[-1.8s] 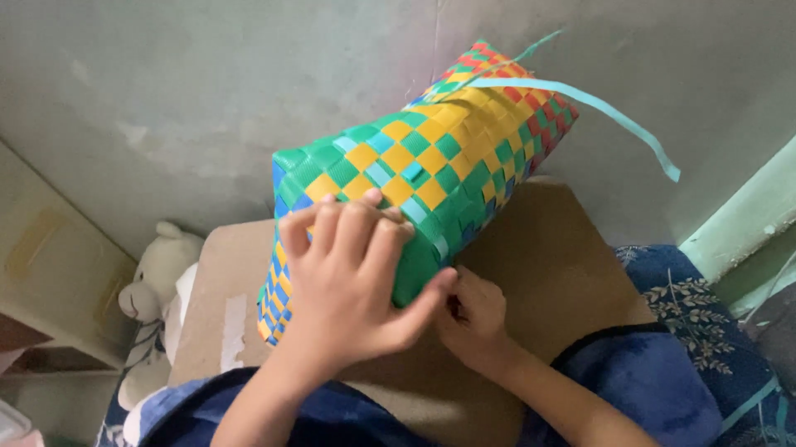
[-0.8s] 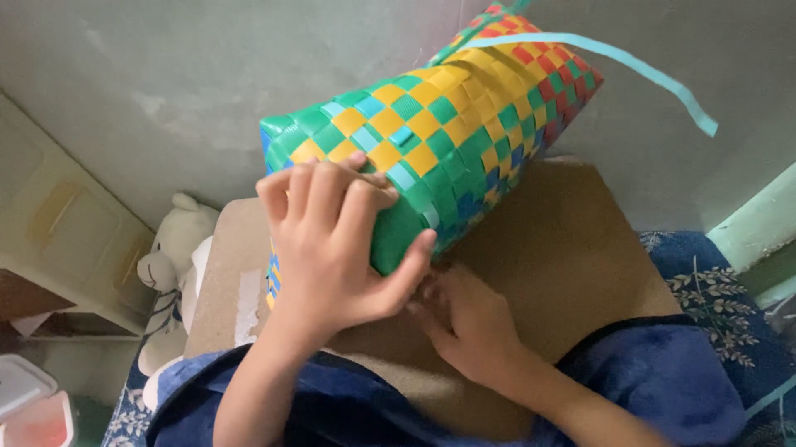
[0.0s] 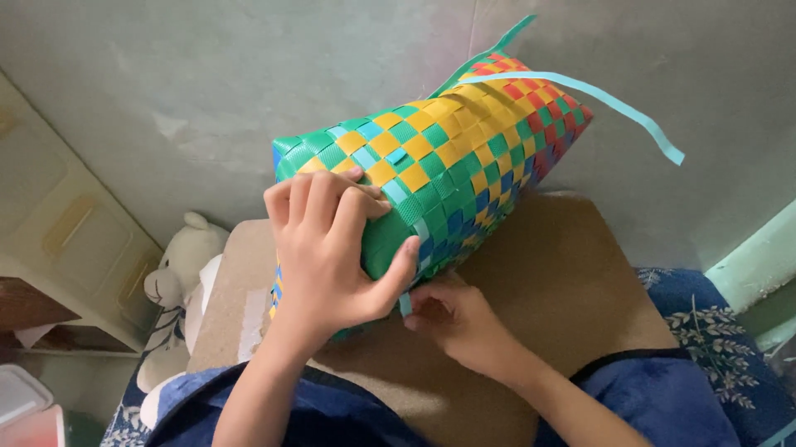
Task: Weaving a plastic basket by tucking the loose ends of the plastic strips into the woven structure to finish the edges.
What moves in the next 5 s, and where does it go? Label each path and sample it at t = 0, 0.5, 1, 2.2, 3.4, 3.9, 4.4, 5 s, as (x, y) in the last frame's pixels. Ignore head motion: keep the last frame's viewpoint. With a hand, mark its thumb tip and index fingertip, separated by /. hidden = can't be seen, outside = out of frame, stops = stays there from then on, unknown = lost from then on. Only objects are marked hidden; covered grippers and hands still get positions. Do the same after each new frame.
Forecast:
short light blue plastic strip: (407, 298) (407, 295) (427, 230) (425, 233) (435, 238) stops
left hand: (415, 239)/(383, 210) (418, 237)/(385, 204) (426, 243)/(387, 209) (423, 244)/(384, 212) (436, 254)/(396, 219) (427, 250)/(391, 215) (426, 257)/(393, 220) (429, 256)/(396, 220)
right hand: (411, 325)/(409, 316) (419, 298)/(419, 294) (414, 293)/(421, 293) (412, 312)/(415, 300) (420, 292)/(417, 281) (417, 291)/(438, 287) (415, 293)/(423, 290) (419, 283)/(430, 290)

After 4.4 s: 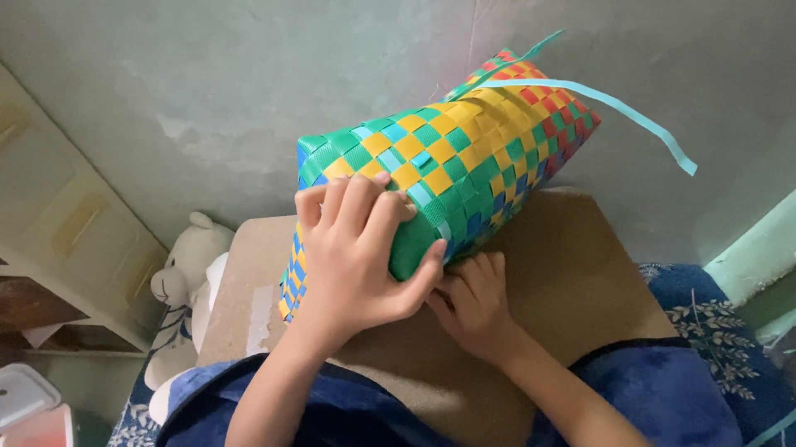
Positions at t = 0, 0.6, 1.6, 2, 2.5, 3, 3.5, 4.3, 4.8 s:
multicolored woven plastic basket: (438, 174) (439, 173) (451, 177) (448, 168) (445, 165) (450, 165) (472, 201) (437, 268) (442, 261)
light blue plastic strip: (606, 99) (606, 99) (606, 99) (570, 77) (535, 127) (568, 111) (662, 96) (638, 129) (716, 169)
left hand: (441, 246)/(410, 209) (444, 245)/(413, 209) (422, 252)/(408, 209) (413, 251)/(398, 206) (394, 244)/(383, 199) (404, 249)/(390, 204) (457, 336)/(459, 319) (455, 382)/(487, 399) unknown
right hand: (424, 285)/(433, 282) (429, 275)/(440, 281) (652, 146)/(707, 91) (620, 158)/(600, 142) (537, 210)/(548, 234) (533, 204)/(528, 196) (607, 164)/(614, 159) (600, 210)/(604, 203) (611, 234)/(621, 218)

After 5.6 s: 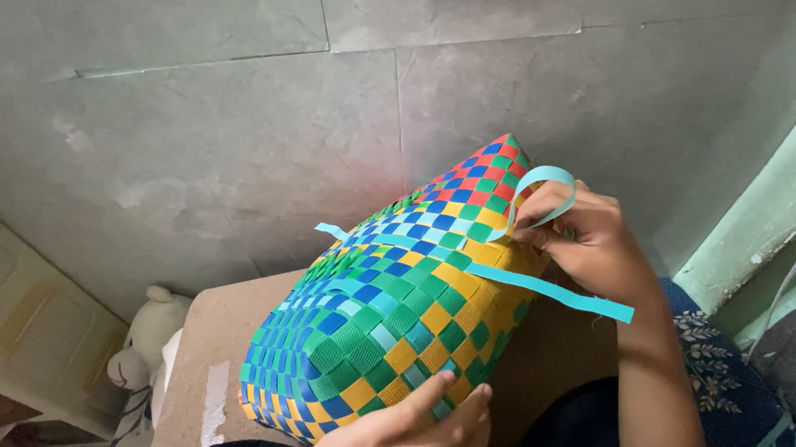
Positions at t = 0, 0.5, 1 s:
light blue plastic strip: (551, 174) (539, 194) (541, 186)
left hand: (385, 372)/(484, 407) (453, 404)/(488, 385) (433, 388)/(481, 375)
right hand: (516, 243)/(520, 228) (513, 252)/(516, 241) (509, 255)/(511, 244)

